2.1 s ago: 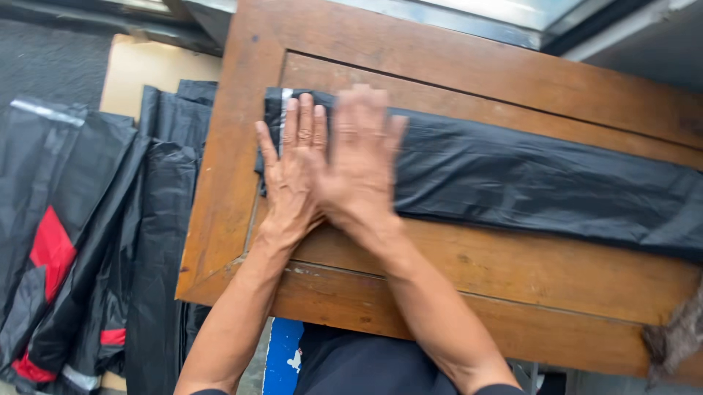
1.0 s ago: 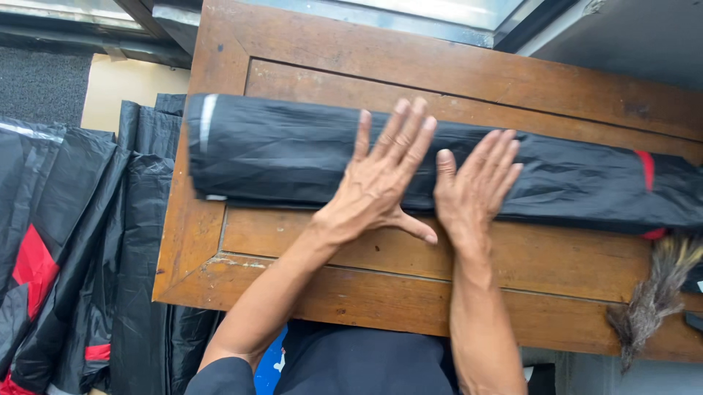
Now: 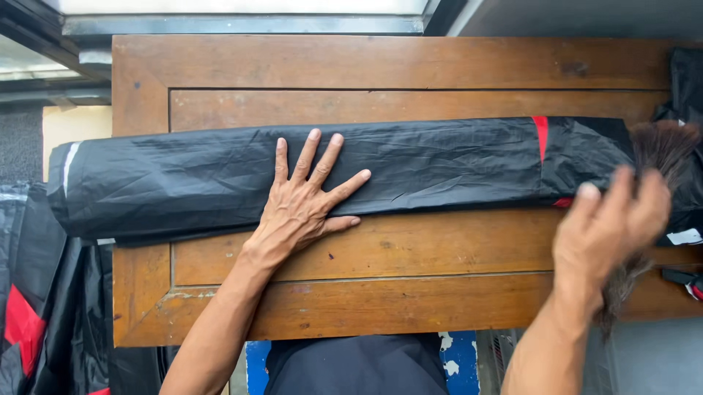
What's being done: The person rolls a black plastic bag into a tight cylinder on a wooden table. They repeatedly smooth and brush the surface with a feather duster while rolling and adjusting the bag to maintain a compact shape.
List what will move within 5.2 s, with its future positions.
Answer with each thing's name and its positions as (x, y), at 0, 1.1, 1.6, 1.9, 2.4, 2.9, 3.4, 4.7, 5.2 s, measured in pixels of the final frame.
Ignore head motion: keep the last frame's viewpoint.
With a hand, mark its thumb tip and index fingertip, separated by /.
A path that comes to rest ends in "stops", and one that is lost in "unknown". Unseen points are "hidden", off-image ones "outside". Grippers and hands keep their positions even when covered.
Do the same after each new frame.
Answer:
folded black plastic bag with red and silver stripes: (351, 170) (356, 170) (365, 157) (366, 147) (362, 146) (363, 143) (371, 144) (325, 154) (331, 153)
brown and yellow feather duster: (652, 197) (497, 200) (524, 178) (469, 154) (401, 172) (451, 177) (566, 167) (322, 68) (337, 68)
left hand: (360, 222)/(372, 171) (344, 203)/(382, 200) (360, 190)/(398, 188) (375, 180)/(383, 183) (370, 185)/(374, 188) (371, 183)/(376, 185) (375, 182)/(383, 186) (372, 164)/(341, 114) (183, 147)/(133, 111)
right hand: (592, 187)/(623, 168) (502, 208)/(510, 183) (518, 191)/(541, 169) (435, 237)/(502, 182) (433, 257)/(430, 225) (496, 253)/(500, 229) (569, 250)/(581, 237) (349, 155)/(351, 120) (361, 152)/(373, 114)

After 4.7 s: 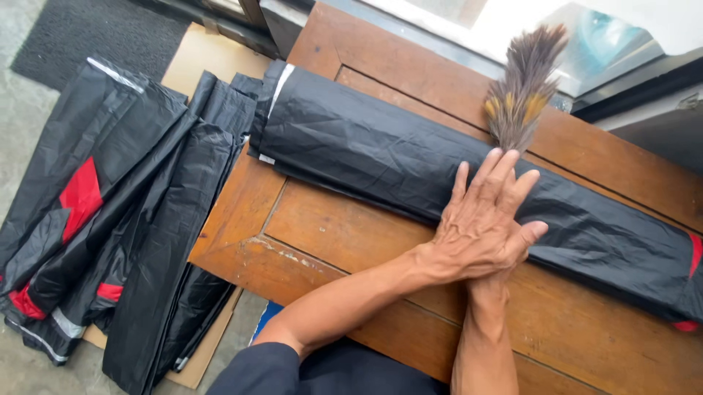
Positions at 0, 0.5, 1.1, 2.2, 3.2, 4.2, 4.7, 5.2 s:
folded black plastic bag with red and silver stripes: (478, 192) (481, 194) (449, 182) (494, 196) (539, 214) (580, 218) (462, 248) (470, 217)
brown and yellow feather duster: (514, 118) (526, 125) (336, 143) (345, 128) (565, 227) outside outside (578, 273)
left hand: (542, 227)/(533, 170) (350, 126)/(331, 79) (306, 104)/(304, 72) (315, 110)/(319, 72) (475, 257)/(529, 219) (540, 223)/(539, 227) (457, 199)/(457, 200) (457, 160)/(462, 158)
right hand: (489, 201)/(506, 172) (499, 204)/(526, 176) (311, 234)/(321, 186) (328, 212)/(336, 168) (537, 308)/(565, 278) outside outside (586, 354)/(604, 339)

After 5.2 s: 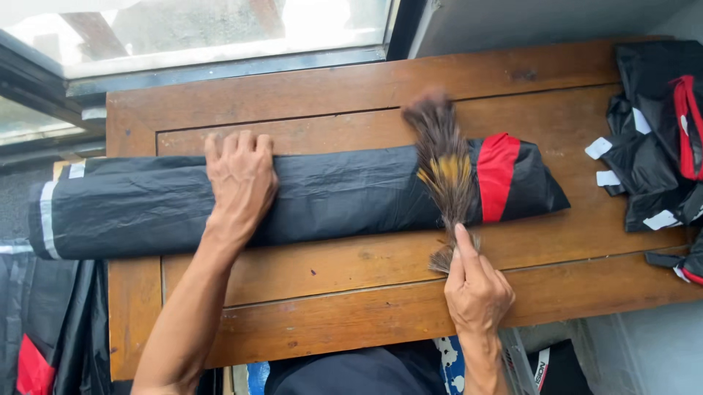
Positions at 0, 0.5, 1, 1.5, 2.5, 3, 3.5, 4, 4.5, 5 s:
folded black plastic bag with red and silver stripes: (308, 195) (296, 193) (307, 189) (308, 186) (358, 154) (364, 146) (372, 146) (352, 145) (339, 143) (341, 142)
brown and yellow feather duster: (448, 181) (559, 172) (586, 179) (587, 185) stops
left hand: (260, 158)/(265, 153) (391, 204)/(391, 160) (391, 237)/(384, 147) (372, 206)/(374, 148) (444, 170)/(426, 104) (442, 166)/(422, 104) (425, 155)/(425, 107) (354, 149)/(331, 97) (328, 136)/(326, 98) (336, 133)/(329, 95)
right hand: (461, 248)/(460, 228) (550, 240)/(556, 220) (552, 213)/(565, 211) (324, 193)/(347, 139) (497, 103)/(533, 78) (448, 118)/(468, 76) (399, 157)/(402, 110) (430, 124)/(448, 83) (311, 180)/(322, 120) (329, 174)/(346, 112)

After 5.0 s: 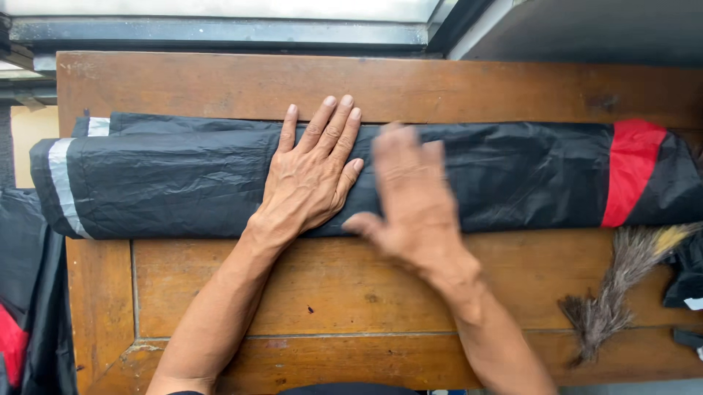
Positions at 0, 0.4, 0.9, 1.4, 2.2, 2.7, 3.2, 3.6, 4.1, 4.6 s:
folded black plastic bag with red and silver stripes: (368, 179) (371, 176) (377, 181) (377, 173) (398, 170) (387, 171) (376, 161) (411, 164) (413, 190) (416, 188)
left hand: (361, 160)/(358, 110) (362, 159)/(357, 107) (350, 172)/(351, 125) (259, 122)/(250, 119) (394, 197)/(379, 128) (221, 121)/(202, 75) (225, 119)/(213, 77) (216, 122)/(210, 99) (281, 147)/(278, 122) (371, 189)/(355, 121)
right hand: (348, 224)/(379, 140) (489, 151)/(533, 101) (381, 191)/(413, 132) (354, 208)/(381, 138) (361, 171)/(363, 116) (340, 170)/(354, 116) (256, 201)/(277, 127) (429, 140)/(472, 93) (410, 168)/(452, 119) (421, 167)/(458, 119)

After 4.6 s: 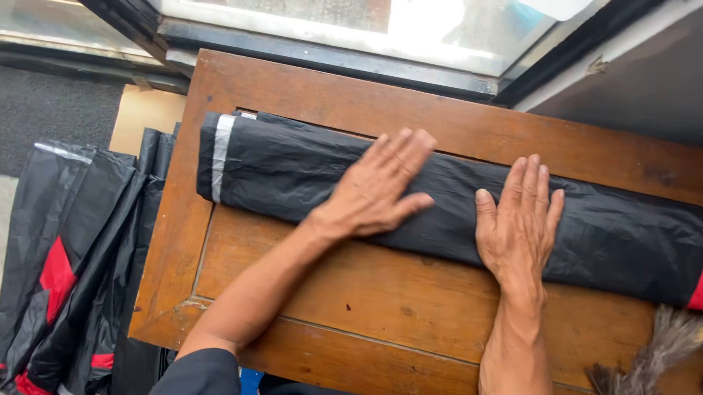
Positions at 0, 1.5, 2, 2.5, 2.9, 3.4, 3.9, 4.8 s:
folded black plastic bag with red and silver stripes: (472, 212) (405, 200) (444, 209) (431, 210) (423, 207) (450, 203) (437, 208) (350, 204)
left hand: (432, 204)/(432, 143) (285, 125)/(282, 125) (338, 144)/(337, 122) (381, 224)/(370, 153) (298, 166)/(276, 102) (320, 167)/(315, 113) (297, 189)/(283, 123) (397, 219)/(389, 159)
right hand: (480, 194)/(521, 160) (272, 195)/(313, 142) (386, 176)/(428, 136) (388, 177)/(428, 136) (386, 178)/(426, 137) (298, 217)/(312, 164) (445, 209)/(486, 167) (510, 205)/(556, 173)

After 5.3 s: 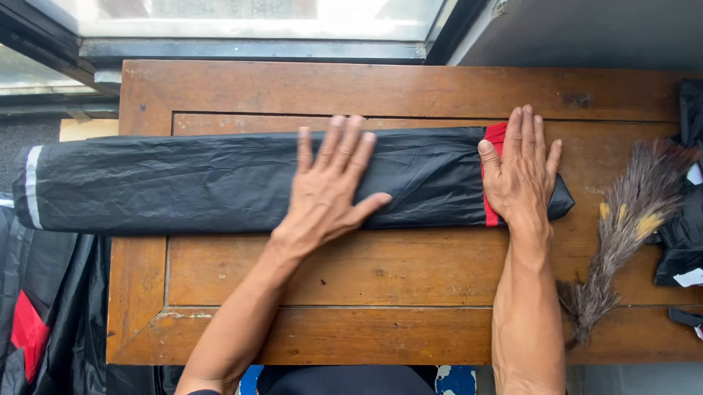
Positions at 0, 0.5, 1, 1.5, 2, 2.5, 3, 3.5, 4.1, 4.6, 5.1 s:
folded black plastic bag with red and silver stripes: (302, 181) (309, 175) (325, 175) (315, 175) (314, 173) (327, 179) (320, 178) (325, 180) (364, 170) stops
brown and yellow feather duster: (624, 233) (624, 233) (625, 236) (445, 217) (517, 217) (513, 219) (404, 228) (419, 220) (416, 217) (433, 218) (408, 225)
left hand: (391, 198)/(372, 134) (438, 211)/(430, 140) (438, 210)/(429, 138) (437, 207)/(424, 144) (437, 210)/(430, 139) (443, 194)/(443, 143) (363, 163)/(382, 109) (379, 154)/(387, 106) (377, 154)/(376, 142) (380, 152)/(384, 125) (370, 155)/(368, 145)
right hand: (483, 144)/(517, 110) (545, 135)/(570, 123) (606, 257)/(642, 231) (463, 236)/(459, 200) (531, 230)/(534, 200) (518, 242)/(521, 211) (420, 249)/(411, 212) (434, 238)/(423, 205) (433, 236)/(423, 204) (450, 235)/(439, 203) (426, 242)/(412, 208)

